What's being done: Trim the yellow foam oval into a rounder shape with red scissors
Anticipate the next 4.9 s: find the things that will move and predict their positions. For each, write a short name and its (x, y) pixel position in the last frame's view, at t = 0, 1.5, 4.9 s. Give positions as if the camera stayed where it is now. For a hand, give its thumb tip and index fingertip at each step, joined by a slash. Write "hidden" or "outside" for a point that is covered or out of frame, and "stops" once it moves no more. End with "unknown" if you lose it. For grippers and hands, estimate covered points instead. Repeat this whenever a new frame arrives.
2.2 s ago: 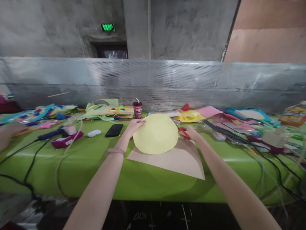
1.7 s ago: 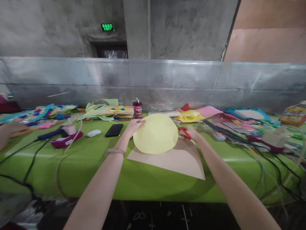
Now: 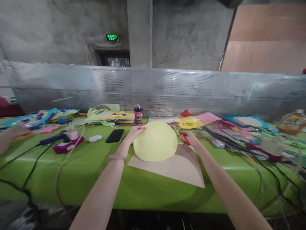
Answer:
yellow foam oval: (156, 141) (162, 131) (158, 131)
red-handled scissors: (182, 137) (183, 121) (181, 133)
right hand: (179, 137)/(183, 140) (178, 121)/(179, 123) (177, 134)/(179, 136)

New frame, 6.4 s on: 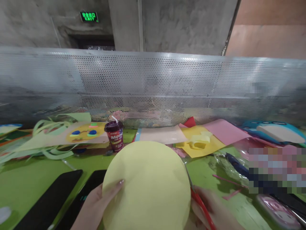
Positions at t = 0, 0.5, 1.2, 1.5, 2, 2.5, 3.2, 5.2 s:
left hand: (126, 181)/(129, 179) (128, 182)/(129, 176) (127, 182)/(128, 177) (126, 182)/(128, 176) (126, 180)/(129, 175) (126, 181)/(127, 175) (126, 181)/(128, 176) (124, 178)/(126, 172)

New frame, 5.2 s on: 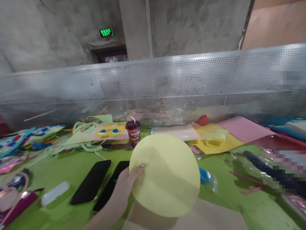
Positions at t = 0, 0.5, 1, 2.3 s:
yellow foam oval: (165, 175) (167, 176) (172, 190) (162, 185)
red-handled scissors: hidden hidden (187, 144) (205, 174)
left hand: (146, 165)/(147, 163) (147, 167)/(149, 164) (149, 170)/(153, 168) (148, 172)/(148, 170)

